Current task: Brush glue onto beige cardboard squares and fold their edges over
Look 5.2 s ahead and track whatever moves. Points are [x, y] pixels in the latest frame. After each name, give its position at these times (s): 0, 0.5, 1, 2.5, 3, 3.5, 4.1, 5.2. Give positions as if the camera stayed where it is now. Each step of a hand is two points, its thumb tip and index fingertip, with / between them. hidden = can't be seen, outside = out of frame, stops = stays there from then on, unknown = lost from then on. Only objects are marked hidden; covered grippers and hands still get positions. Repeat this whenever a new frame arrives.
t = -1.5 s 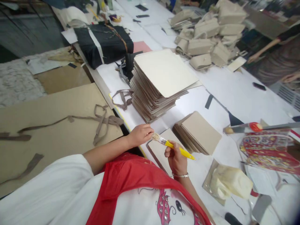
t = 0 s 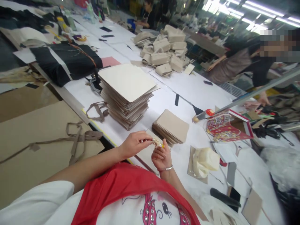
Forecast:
yellow-handled glue brush: [159, 144] [165, 138] [188, 148] [213, 177] [214, 181] [230, 175] [178, 114] [215, 158]
large cream rounded panel: [127, 81] [127, 81] [127, 80] [154, 151] [157, 151] stops
left hand: [151, 141]/[153, 141] [132, 113]/[134, 113] [117, 97]/[123, 96] [148, 141]/[144, 131] [152, 140]/[153, 134] [174, 140]/[179, 134] [171, 138]/[175, 132] [173, 133]/[172, 133]
right hand: [163, 139]/[163, 150] [172, 138]/[169, 143] [185, 143]/[183, 142] [210, 172]/[208, 174] [216, 180]/[219, 179] [221, 164]/[220, 166] [176, 112]/[175, 113] [213, 152]/[210, 149]

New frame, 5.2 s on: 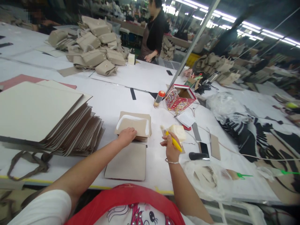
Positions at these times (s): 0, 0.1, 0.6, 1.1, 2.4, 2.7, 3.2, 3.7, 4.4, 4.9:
yellow-handled glue brush: [173, 140] [172, 143] [154, 153] [148, 162] [149, 159] stops
beige cardboard square: [135, 124] [135, 123] [127, 139] [127, 158] [128, 156] [128, 156] [129, 156] [126, 156] [128, 157] [128, 158]
left hand: [134, 135]/[134, 135] [132, 134]/[132, 135] [119, 152]/[120, 147] [108, 160]/[108, 161] [111, 158]/[110, 159] [111, 158]/[110, 159] [110, 158]/[109, 159] [109, 158]/[108, 156] [111, 157]/[114, 151] [120, 164]/[121, 156]
right hand: [169, 136]/[168, 133] [168, 138]/[167, 135] [147, 152]/[150, 151] [143, 162]/[145, 161] [143, 159]/[145, 158] stops

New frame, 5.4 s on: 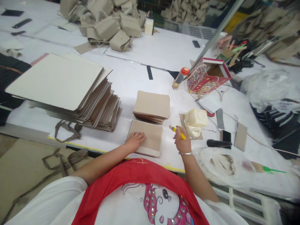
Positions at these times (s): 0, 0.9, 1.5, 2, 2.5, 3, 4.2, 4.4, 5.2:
yellow-handled glue brush: [170, 140] [184, 142] [219, 163] [222, 169] [215, 159] [186, 149] [162, 127] stops
thin white strip: hidden hidden hidden hidden [217, 162] [176, 140] [145, 123] stops
left hand: [140, 142]/[144, 139] [142, 147]/[145, 142] [143, 149]/[145, 142] [142, 150]/[144, 142] [165, 151]/[162, 144] [167, 135]/[163, 135] [134, 124]/[133, 127] stops

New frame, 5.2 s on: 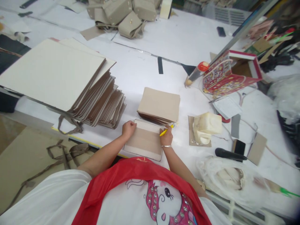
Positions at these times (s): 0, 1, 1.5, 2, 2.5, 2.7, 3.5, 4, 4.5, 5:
yellow-handled glue brush: [167, 129] [164, 138] [198, 157] [187, 153] [168, 147] [171, 150] [190, 108] [165, 86] [181, 115] [203, 149]
thin white strip: [148, 127] [151, 132] [148, 130] [148, 130] hidden hidden hidden hidden hidden hidden
large cream rounded panel: [53, 73] [53, 73] [53, 73] [55, 77] [132, 137] [148, 137] [143, 156] stops
left hand: [136, 124]/[134, 126] [141, 134]/[142, 133] [137, 140]/[141, 137] [63, 116]/[58, 102] [145, 175]/[150, 170] [136, 154]/[141, 151] [160, 134]/[164, 125] [163, 128]/[165, 115] [161, 116]/[163, 113] [157, 126]/[158, 126]
right hand: [162, 130]/[165, 126] [162, 140]/[160, 136] [195, 162]/[194, 156] unknown

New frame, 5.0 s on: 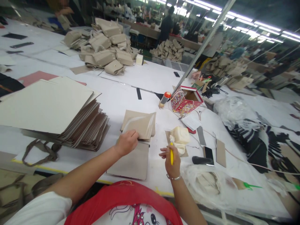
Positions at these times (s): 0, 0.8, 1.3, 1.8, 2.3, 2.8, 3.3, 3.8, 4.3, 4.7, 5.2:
yellow-handled glue brush: [172, 152] [152, 160] [150, 158] [150, 157] [150, 157] [148, 156] [150, 154] [132, 143] [164, 154] [155, 165] [161, 160]
beige cardboard square: [140, 125] [129, 156] stops
left hand: [136, 138]/[137, 139] [111, 158]/[111, 160] [112, 155]/[112, 157] [112, 155]/[112, 157] [113, 155]/[112, 157] [111, 155]/[111, 157] [111, 155]/[112, 151] [127, 166]/[128, 157] [127, 166]/[129, 157] [127, 166]/[129, 158] [144, 170]/[145, 155]
right hand: [166, 150]/[165, 147] [147, 161]/[149, 161] [145, 158]/[147, 158] [145, 158]/[146, 157] [146, 158]/[147, 157] [144, 158]/[146, 156] [144, 157]/[148, 155] [131, 139]/[129, 141] [160, 151]/[159, 150] [152, 167]/[152, 164] [155, 163]/[158, 159]

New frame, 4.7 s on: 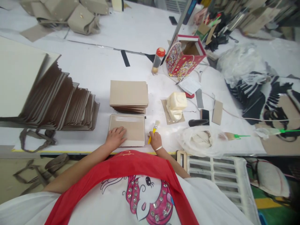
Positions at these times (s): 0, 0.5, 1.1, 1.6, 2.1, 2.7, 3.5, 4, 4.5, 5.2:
yellow-handled glue brush: [153, 133] [156, 127] [152, 119] [144, 117] [144, 116] [153, 114] [127, 125] [146, 128] [137, 108] [123, 74]
thin white strip: hidden [144, 132] [131, 127] [125, 116] [126, 117] [123, 116] hidden hidden hidden hidden
large cream rounded panel: [14, 78] [14, 78] [14, 78] [14, 78] [14, 78] [14, 78] [93, 129] [125, 132] [129, 130] [129, 130]
left hand: [125, 138]/[126, 130] [140, 138]/[139, 125] [126, 135]/[126, 134] [114, 117]/[112, 120] [115, 117]/[112, 121] [50, 129]/outside [86, 154]/[76, 144] [106, 135]/[105, 133] [125, 121]/[127, 113] [136, 113]/[135, 100]
right hand: [150, 135]/[150, 133] [149, 131]/[153, 126] [144, 119]/[148, 118] [139, 117]/[142, 115] [140, 118]/[142, 115] [144, 116]/[148, 113] [118, 128]/[122, 125] [140, 130]/[142, 128] unknown

